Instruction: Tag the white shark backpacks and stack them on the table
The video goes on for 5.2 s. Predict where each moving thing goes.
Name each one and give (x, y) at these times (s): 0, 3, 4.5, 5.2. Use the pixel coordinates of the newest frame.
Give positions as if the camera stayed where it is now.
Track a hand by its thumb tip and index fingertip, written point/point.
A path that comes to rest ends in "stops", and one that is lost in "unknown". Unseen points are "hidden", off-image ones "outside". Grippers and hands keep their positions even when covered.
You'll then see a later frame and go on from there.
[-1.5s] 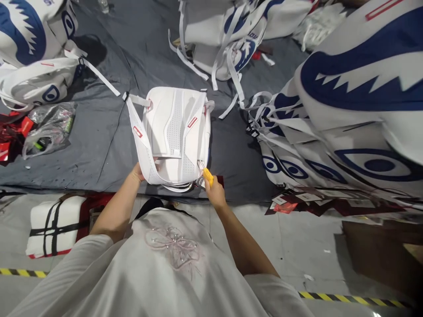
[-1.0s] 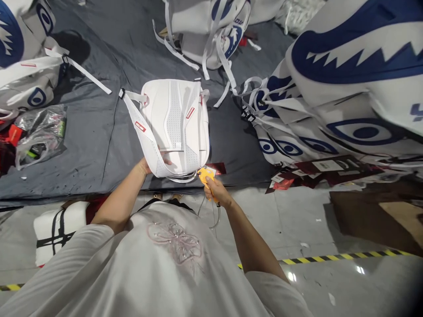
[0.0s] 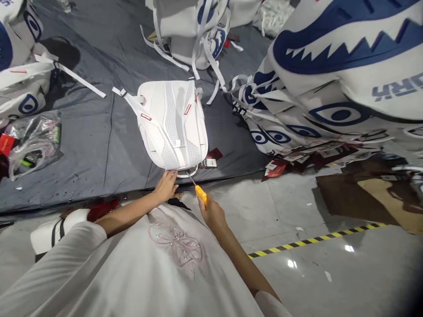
white shark backpack: (173, 123) (153, 132) (149, 112) (151, 115)
orange air blow gun: (201, 194) (203, 158) hidden (208, 154)
left hand: (177, 188)/(179, 175) (149, 124)/(147, 134) (139, 99)/(145, 119) (143, 105)/(148, 122)
right hand: (200, 199)/(202, 200) (204, 160)/(199, 160) (185, 125)/(189, 126) (203, 158)/(210, 160)

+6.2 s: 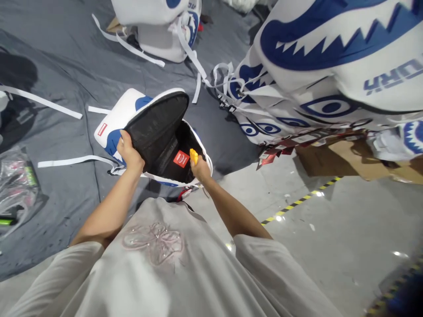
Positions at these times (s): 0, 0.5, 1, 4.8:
white shark backpack: (152, 137) (144, 141) (147, 134) outside
orange air blow gun: (194, 157) (177, 161) (174, 156) (263, 119)
left hand: (121, 132)/(132, 138) (140, 120)/(147, 131) (155, 116)/(150, 134) outside
right hand: (190, 160)/(192, 161) (172, 157)/(172, 167) (167, 157)/(171, 163) (252, 115)/(243, 124)

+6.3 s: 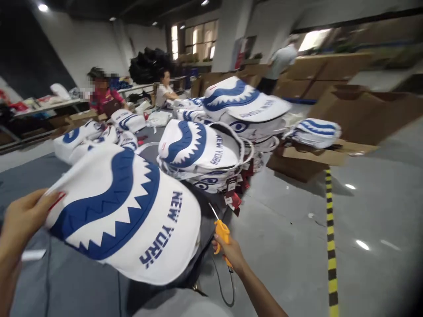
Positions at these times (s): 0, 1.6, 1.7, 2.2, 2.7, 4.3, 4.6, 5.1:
white shark backpack: hidden (127, 267) (127, 267) (127, 273) (113, 280) (136, 253) (126, 260) (124, 266)
orange air blow gun: (223, 234) (164, 247) (158, 251) (171, 262) hidden hidden (192, 235) outside
right hand: (214, 232)/(214, 233) (155, 253)/(163, 250) (152, 262)/(158, 259) (169, 265)/(175, 280) unknown

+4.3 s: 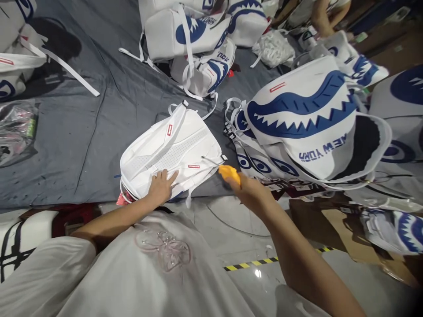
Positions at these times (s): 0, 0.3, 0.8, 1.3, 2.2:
orange air blow gun: hidden (228, 187) (185, 226) (176, 215) (183, 204)
left hand: (174, 186)/(178, 172) (150, 159)/(150, 154) (139, 153)/(137, 155) (143, 151)/(148, 162) (158, 160)/(156, 168)

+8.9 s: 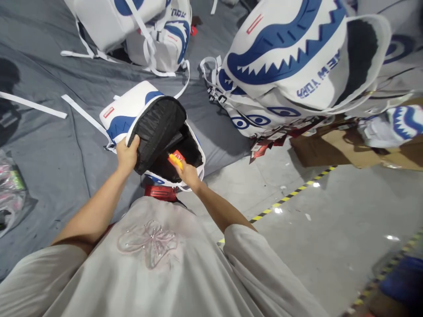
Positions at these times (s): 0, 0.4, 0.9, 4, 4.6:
white shark backpack: (153, 134) (147, 139) (149, 143) (166, 155) (142, 148)
orange air blow gun: (175, 161) (212, 154) (206, 137) (214, 154) (211, 145)
left hand: (140, 136)/(137, 144) (141, 138)/(136, 149) (147, 144)/(144, 144) (129, 117)/(115, 119) (114, 165)/(116, 172)
right hand: (176, 164)/(181, 161) (208, 155)/(218, 156) (203, 136)/(210, 143) (210, 144)/(204, 153) (205, 142)/(206, 148)

